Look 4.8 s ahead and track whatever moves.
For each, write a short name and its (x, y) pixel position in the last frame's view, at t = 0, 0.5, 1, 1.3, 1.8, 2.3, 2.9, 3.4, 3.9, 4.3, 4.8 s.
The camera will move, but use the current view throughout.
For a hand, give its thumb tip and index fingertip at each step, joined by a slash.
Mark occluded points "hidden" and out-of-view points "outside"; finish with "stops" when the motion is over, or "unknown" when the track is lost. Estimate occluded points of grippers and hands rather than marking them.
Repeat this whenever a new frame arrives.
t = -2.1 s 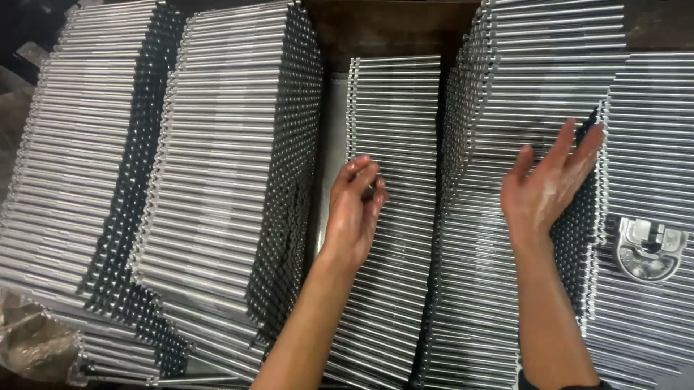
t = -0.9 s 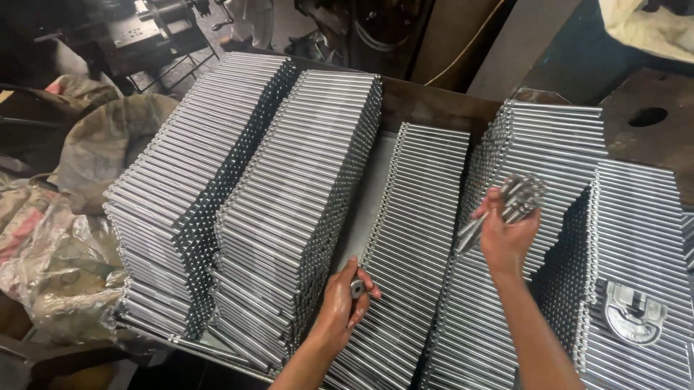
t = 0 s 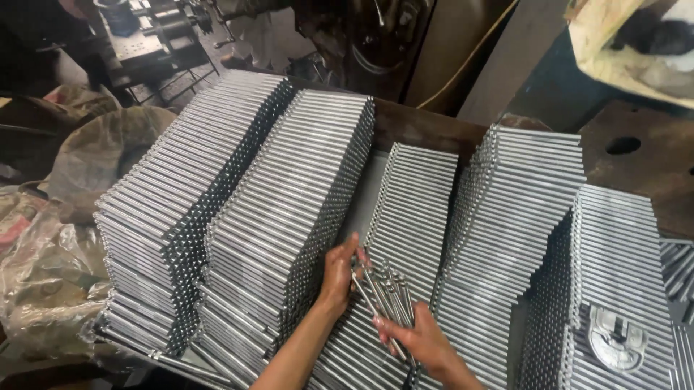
bundle of steel rods: (388, 305) (406, 274) (393, 280) (386, 282) (383, 287) (397, 298) (391, 291) (384, 303) (385, 304) (375, 309) (379, 312)
left hand: (356, 233)/(365, 258) (361, 226)/(371, 254) (359, 230)/(357, 262) (350, 233)/(365, 261) (351, 231)/(364, 259) (354, 236)/(366, 256) (347, 239)/(364, 261) (353, 252)/(361, 286) (344, 250)/(358, 267) (347, 257)/(352, 286) (349, 263)/(355, 293)
right hand: (375, 315)/(376, 310) (399, 306)/(411, 288) (383, 295)/(384, 292) (376, 303)/(375, 301) (377, 299)/(379, 293) (420, 318)/(396, 295) (415, 311)/(395, 280) (372, 325)/(374, 320) (419, 321)/(389, 288) (395, 334)/(387, 303) (382, 331)/(386, 320)

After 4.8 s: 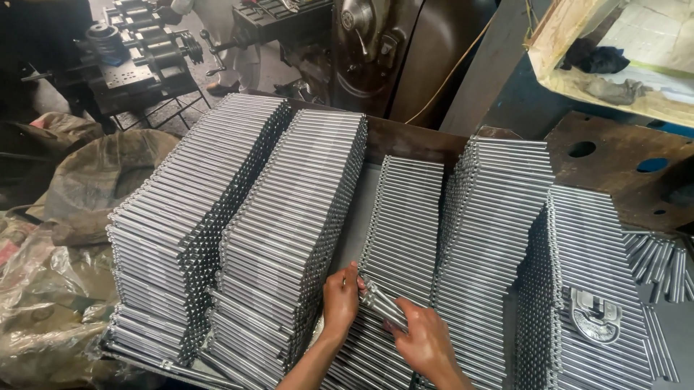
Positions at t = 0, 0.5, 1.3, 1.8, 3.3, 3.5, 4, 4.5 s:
small cylindrical metal gauge: hidden hidden hidden (354, 292) hidden (348, 291) (349, 311) hidden
bundle of steel rods: (386, 308) (387, 304) (385, 313) (382, 309) (417, 371) (394, 326) (378, 339) (386, 334)
left hand: (356, 263)/(363, 291) (353, 258)/(367, 274) (358, 257)/(368, 280) (363, 271)/(367, 286) (343, 271)/(359, 297) (362, 269)/(371, 293) (360, 286)/(370, 316) (360, 283)/(364, 314)
right hand: (390, 324)/(393, 315) (411, 320)/(390, 288) (402, 327)/(378, 296) (380, 322)/(376, 321) (446, 385)/(402, 344) (424, 345)/(400, 322) (393, 357)/(374, 333) (384, 350)/(374, 344)

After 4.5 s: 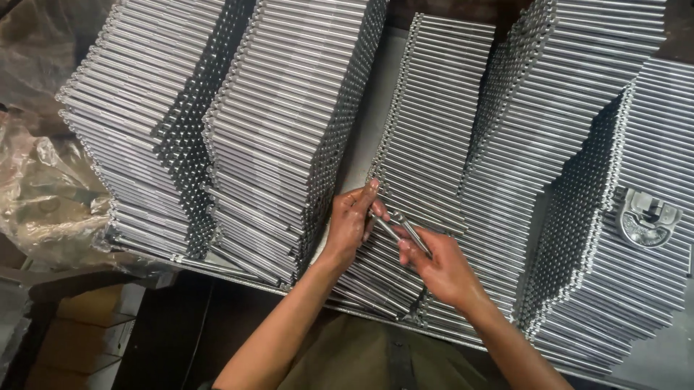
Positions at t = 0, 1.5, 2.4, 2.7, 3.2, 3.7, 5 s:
small cylindrical metal gauge: hidden hidden hidden hidden (358, 187) (373, 162) (386, 73)
bundle of steel rods: (403, 233) (388, 232) (378, 226) (381, 226) (410, 208) (424, 157) hidden
left hand: (376, 178)/(379, 212) (361, 175)/(374, 207) (354, 182)/(372, 213) (362, 179)/(377, 213) (372, 187)/(361, 149) (389, 160)/(379, 125) (404, 72)/(392, 40)
right hand: (400, 248)/(389, 242) (409, 241)/(392, 229) (388, 237)/(377, 223) (381, 233)/(376, 231) (406, 224)/(402, 196) (414, 183)/(400, 156) (486, 80)/(514, 52)

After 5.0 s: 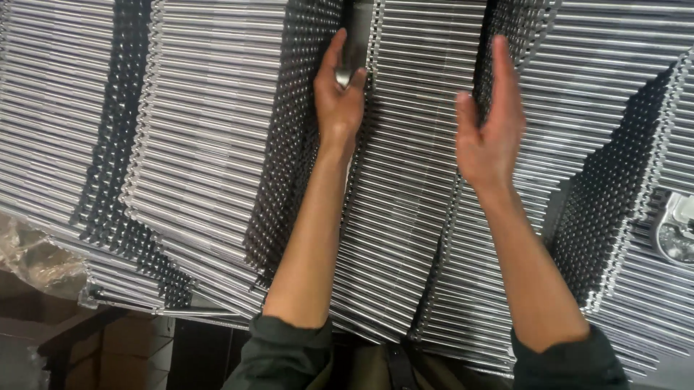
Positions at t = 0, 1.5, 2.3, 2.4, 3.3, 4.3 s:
small cylindrical metal gauge: (344, 77) (362, 117) hidden hidden (347, 150) hidden
bundle of steel rods: hidden (501, 157) (390, 221) (393, 208) (407, 162) (393, 199)
left hand: (367, 73)/(345, 31) (377, 115)/(359, 76) (334, 146)/(356, 177) (331, 147)/(353, 182) (324, 124)/(356, 143) (354, 134)/(364, 170)
right hand: (468, 92)/(511, 41) (493, 125)/(528, 105) (376, 241)/(394, 268) (375, 233)/(396, 259) (445, 184)/(427, 161) (401, 228)/(391, 232)

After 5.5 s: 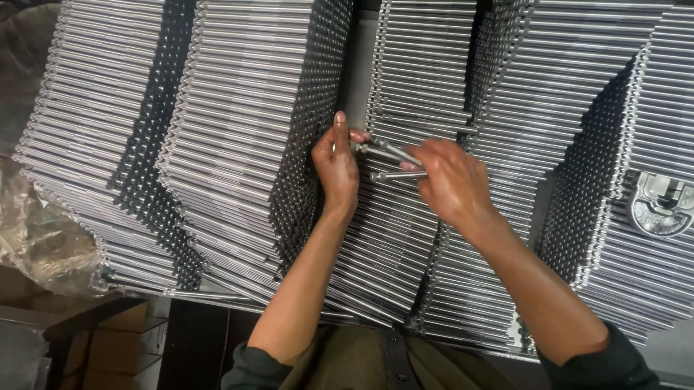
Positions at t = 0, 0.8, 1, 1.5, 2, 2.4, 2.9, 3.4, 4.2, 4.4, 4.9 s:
small cylindrical metal gauge: (355, 146) (362, 139) (348, 149) (342, 145) (370, 118) (368, 120) (358, 122) (353, 158) (354, 187) (353, 184) (359, 186)
bundle of steel rods: (397, 160) (393, 146) (387, 165) (415, 138) hidden hidden hidden hidden hidden hidden hidden
bundle of steel rods: hidden hidden hidden hidden hidden hidden hidden hidden (561, 170) (535, 204) (504, 190)
left hand: (340, 114)/(363, 140) (347, 114)/(368, 132) (364, 120)/(372, 152) (357, 115)/(370, 138) (386, 120)/(371, 82) (381, 122)/(370, 86) (374, 123)/(364, 85) (380, 149)/(378, 130) (361, 163)/(366, 167) (349, 167)/(359, 173) (358, 157)/(375, 177)
right hand: (422, 176)/(415, 165) (406, 161)/(397, 152) (401, 178)/(387, 170) (412, 160)/(396, 146) (428, 136)/(471, 94) (432, 133)/(479, 90) (486, 128)/(530, 93) (486, 140)/(547, 106) (560, 122)/(619, 103) (517, 174)/(562, 157) (478, 207)/(480, 205)

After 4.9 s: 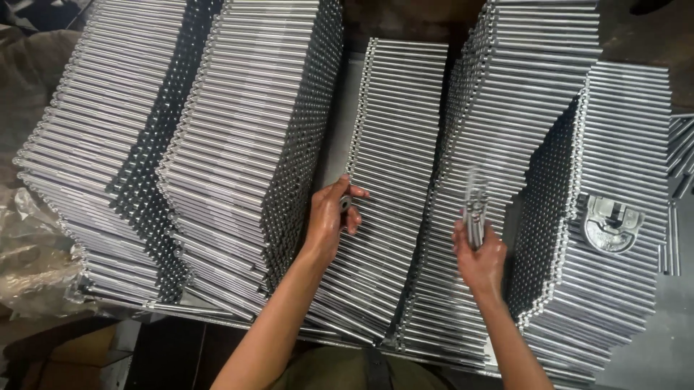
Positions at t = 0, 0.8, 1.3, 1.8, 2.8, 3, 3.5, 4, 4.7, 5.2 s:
small cylindrical metal gauge: (345, 203) (336, 174) hidden hidden hidden hidden (338, 191) hidden hidden hidden
bundle of steel rods: (475, 211) (388, 201) (377, 215) (381, 209) (372, 220) (370, 214) (378, 203) (374, 220) (390, 222) (393, 228)
left hand: (345, 176)/(360, 195) (325, 153)/(344, 174) (345, 168)/(358, 196) (353, 164)/(356, 193) (338, 169)/(346, 200) (337, 172)/(348, 202) (321, 169)/(339, 185) (343, 176)/(350, 207) (349, 191)/(367, 218) (355, 188)/(371, 219)
right hand: (453, 227)/(454, 225) (418, 221)/(397, 196) (394, 246)/(388, 215) (377, 239)/(373, 229) (371, 236)/(377, 250) (367, 233)/(373, 247) (402, 212)/(389, 201) (369, 237)/(366, 238) (378, 238)/(374, 235) (379, 241)/(377, 237)

